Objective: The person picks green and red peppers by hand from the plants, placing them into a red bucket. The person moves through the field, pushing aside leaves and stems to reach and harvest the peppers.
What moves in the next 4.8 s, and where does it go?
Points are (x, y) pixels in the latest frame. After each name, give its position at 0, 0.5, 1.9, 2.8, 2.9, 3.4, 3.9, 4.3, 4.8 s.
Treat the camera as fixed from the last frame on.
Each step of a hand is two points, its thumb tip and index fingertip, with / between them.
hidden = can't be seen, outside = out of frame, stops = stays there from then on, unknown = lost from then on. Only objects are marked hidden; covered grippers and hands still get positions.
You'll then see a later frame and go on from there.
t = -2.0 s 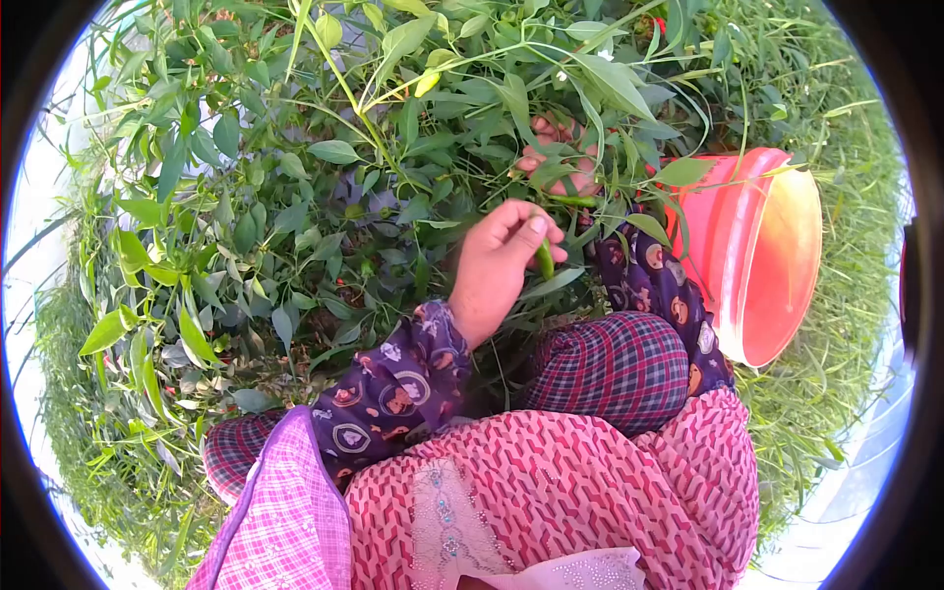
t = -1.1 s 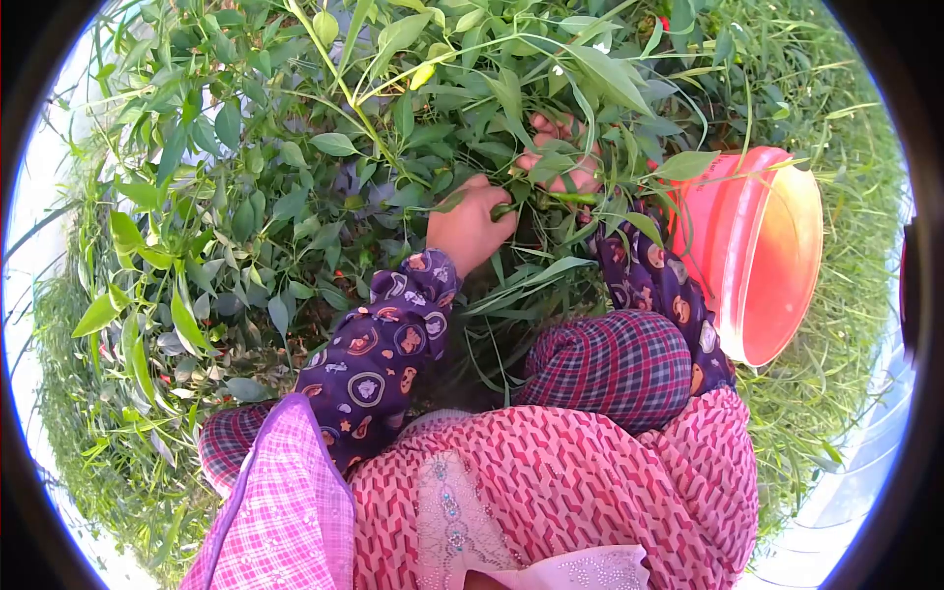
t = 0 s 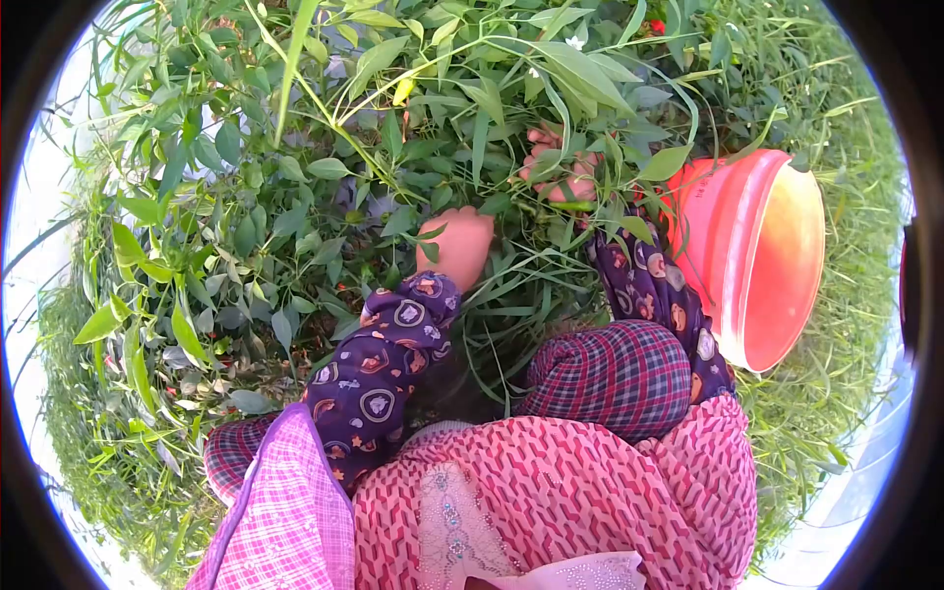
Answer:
bunch of green peppers: hidden hidden (479, 159) (431, 234) (427, 240) (413, 263) (495, 319) (510, 278) hidden
left hand: (470, 238)/(474, 231) (472, 248)/(476, 230) (480, 116)/(459, 123) (481, 230)/(478, 245) (479, 227)/(475, 244) (438, 226)/(446, 233) (482, 351)/(486, 344) (496, 305)/(493, 297) (495, 244)/(477, 233)
right hand: (573, 134)/(539, 131) (558, 143)/(534, 134) (571, 144)/(543, 129) (561, 133)/(554, 131) (554, 131)/(544, 135) (580, 143)/(542, 123) (574, 144)/(550, 135) (576, 131)/(551, 124) (540, 116)/(518, 115)

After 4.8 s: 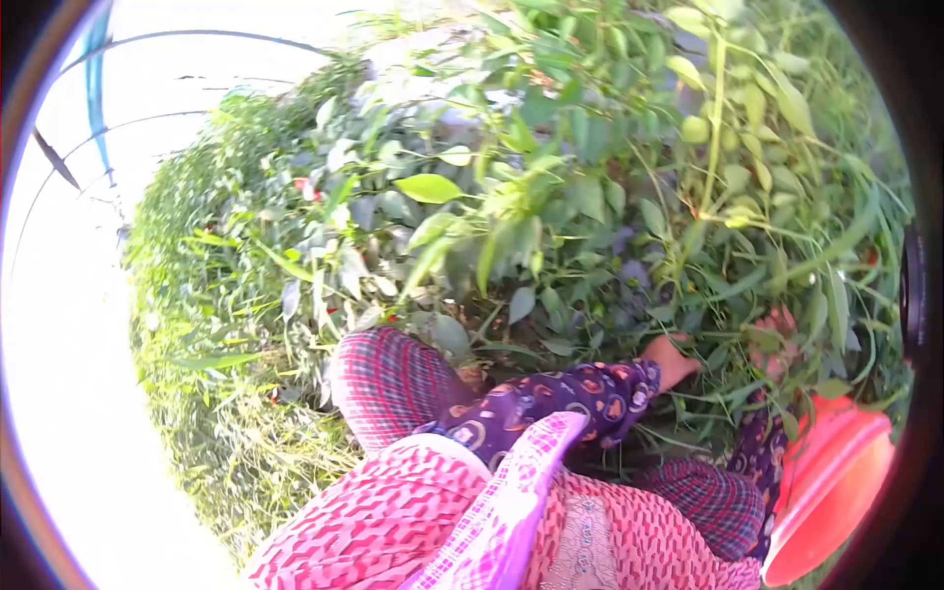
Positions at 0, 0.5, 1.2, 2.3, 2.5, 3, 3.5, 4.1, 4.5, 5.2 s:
bunch of green peppers: hidden hidden hidden hidden hidden hidden hidden hidden (599, 314) (560, 241)
left hand: (695, 364)/(686, 345) (698, 375)/(693, 364) (714, 410)/(705, 408) (629, 308)/(625, 300) (647, 283)/(643, 273) (694, 251)/(696, 244) (775, 385)/(771, 381) (607, 325)/(591, 315) (595, 324)/(589, 313) (584, 251)/(574, 229)
right hand: (773, 289)/(760, 276) (634, 149)/(611, 147) (787, 318)/(772, 307) (782, 309)/(769, 313) (791, 313)/(777, 312) (783, 325)/(779, 306) (784, 317)/(774, 319) (789, 309)/(780, 315) stops

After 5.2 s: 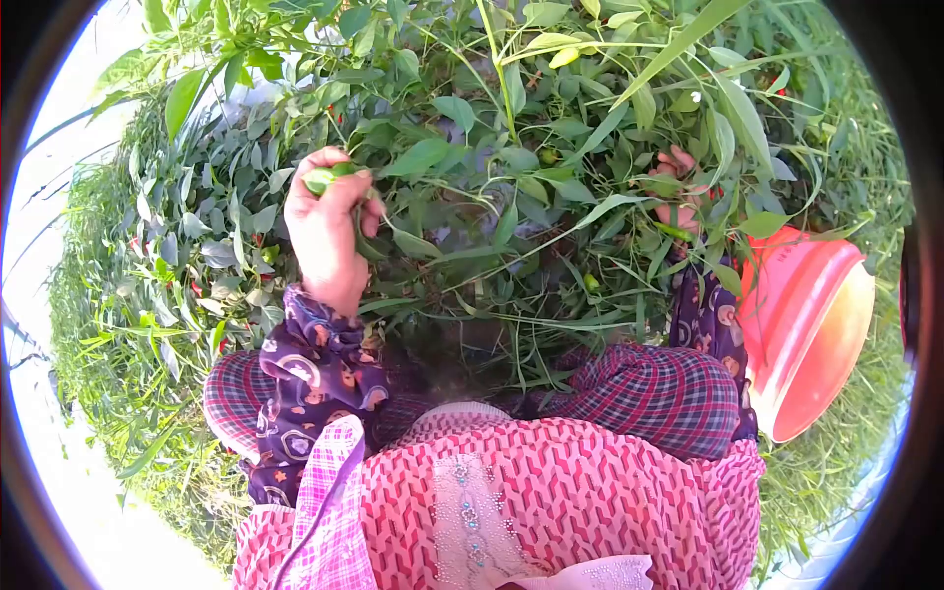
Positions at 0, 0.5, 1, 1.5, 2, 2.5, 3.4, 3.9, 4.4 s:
bunch of green peppers: (330, 178) (337, 66) (349, 78) (378, 87) (519, 147) (520, 197) (502, 187) (481, 182) (426, 155)
left hand: (363, 176)/(343, 157) (360, 56)/(370, 50) (380, 84)/(369, 77) (394, 92)/(372, 73) (559, 172)/(550, 177) (544, 234)/(530, 214) (505, 210)/(502, 181) (478, 202)/(482, 172) (426, 101)/(436, 117)
right hand: (686, 147)/(670, 153) (770, 229)/(762, 230) (490, 230)/(481, 218) (561, 216)/(561, 220) (601, 214)/(580, 215) (569, 211)/(566, 206) (540, 181)/(541, 176) (569, 182)/(569, 180) (592, 235)/(594, 199)

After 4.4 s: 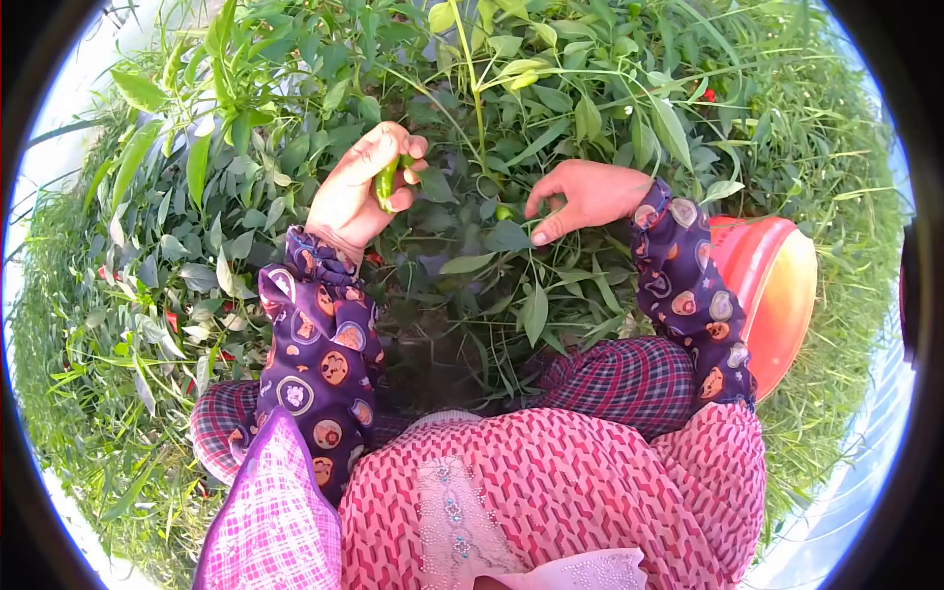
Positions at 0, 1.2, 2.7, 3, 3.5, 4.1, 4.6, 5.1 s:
bunch of green peppers: (389, 180) (377, 164) hidden hidden hidden hidden hidden hidden
leafy pepper plant: (214, 106) (214, 106) (214, 106) (214, 106) (228, 142) (401, 50) (339, 96) (389, 26)
left hand: (390, 131)/(398, 146) (376, 107)/(394, 109) (470, 335)/(491, 325) (291, 249)/(308, 228) (207, 193)/(216, 182) (250, 267)/(248, 231) (184, 236)/(186, 230) (191, 236)/(189, 232)
right hand: (538, 244)/(538, 213) (536, 159)/(516, 132) (789, 288)/(812, 287) (636, 155)/(632, 134) (302, 284)/(301, 276) (458, 201)/(434, 196) (336, 255)/(319, 231) (378, 158)/(380, 158)

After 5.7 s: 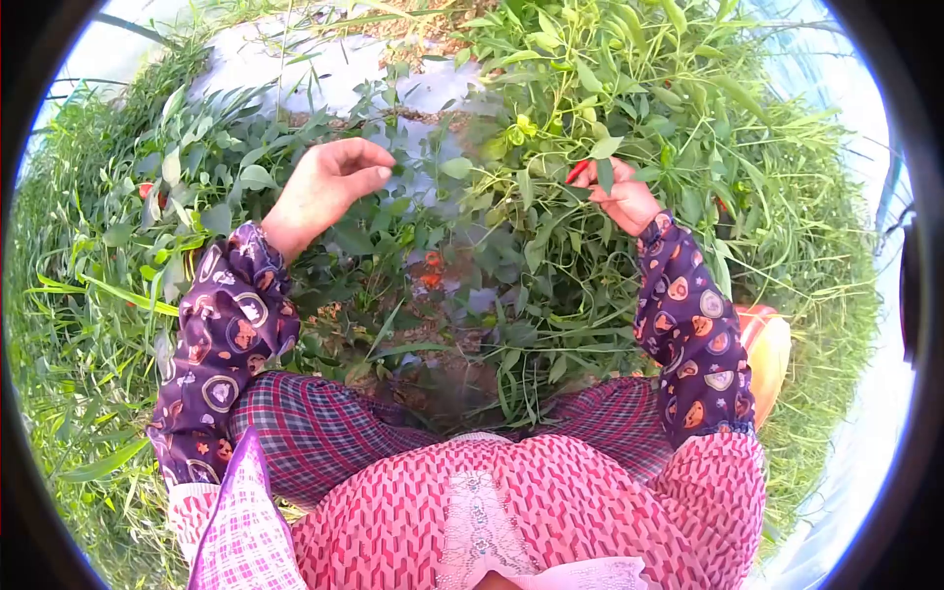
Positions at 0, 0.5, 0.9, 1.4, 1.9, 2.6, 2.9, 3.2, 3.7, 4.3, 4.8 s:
plump green pepper: hidden hidden hidden hidden hidden (549, 157) (540, 162) (538, 173) (558, 197) hidden hidden
red pepper: (578, 171) (578, 171) (578, 171) (578, 171) (578, 171) (578, 171) (578, 171) (578, 171) (578, 171) (578, 171) (543, 153)
leafy pepper plant: (583, 103) (579, 84) (582, 89) (576, 83) (555, 66) (550, 63) (525, 61) (530, 60) (542, 73) (550, 78) (535, 76)
left hand: (385, 174)/(390, 165) (492, 181)/(529, 162) (506, 219)/(499, 201) (519, 149)/(525, 176) (531, 202)/(517, 170) (511, 150)/(528, 148) (530, 177)/(542, 143) (538, 196)/(526, 176) (568, 206)/(569, 210) (772, 293)/(776, 273) (537, 199)/(525, 169)
right hand: (595, 195)/(586, 170) (573, 201)/(582, 207) (575, 209)/(562, 181) (582, 155)/(576, 168) (541, 162)/(528, 166) (569, 148)/(560, 140) (561, 149)/(553, 139) (563, 143)/(552, 134) (581, 136)/(577, 132) (595, 147)/(587, 145) (593, 140)/(576, 148)

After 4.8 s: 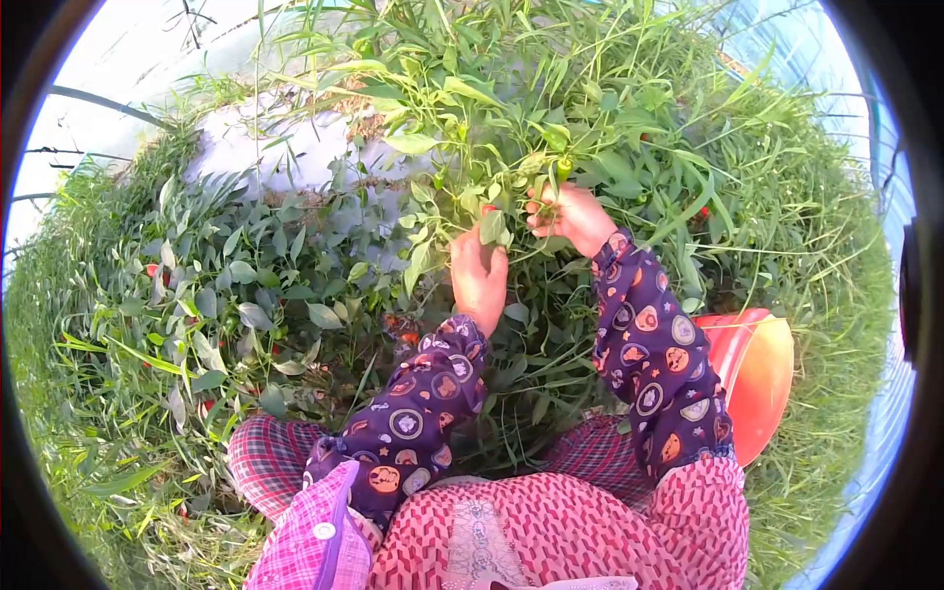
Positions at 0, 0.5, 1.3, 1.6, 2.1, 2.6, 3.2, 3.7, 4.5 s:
red pepper: (488, 212) hidden hidden (516, 230) hidden hidden hidden hidden hidden
leafy pepper plant: (469, 140) (468, 151) (480, 146) (385, 151) stops
left hand: (498, 253)/(482, 226) (515, 259)/(503, 240) (520, 263)/(523, 225) (524, 278)/(522, 264) (527, 286)/(521, 270) (433, 217)/(433, 207) (404, 259)/(402, 255) (372, 255)/(377, 260) (375, 268)/(377, 270)
right hand: (541, 187)/(531, 196) (485, 248)/(470, 235) (526, 213)/(525, 214) (470, 245)/(475, 237) (434, 256)/(442, 253) (476, 194)/(469, 194) (469, 201)/(458, 198) (440, 178)/(435, 178) (372, 250)/(380, 257)

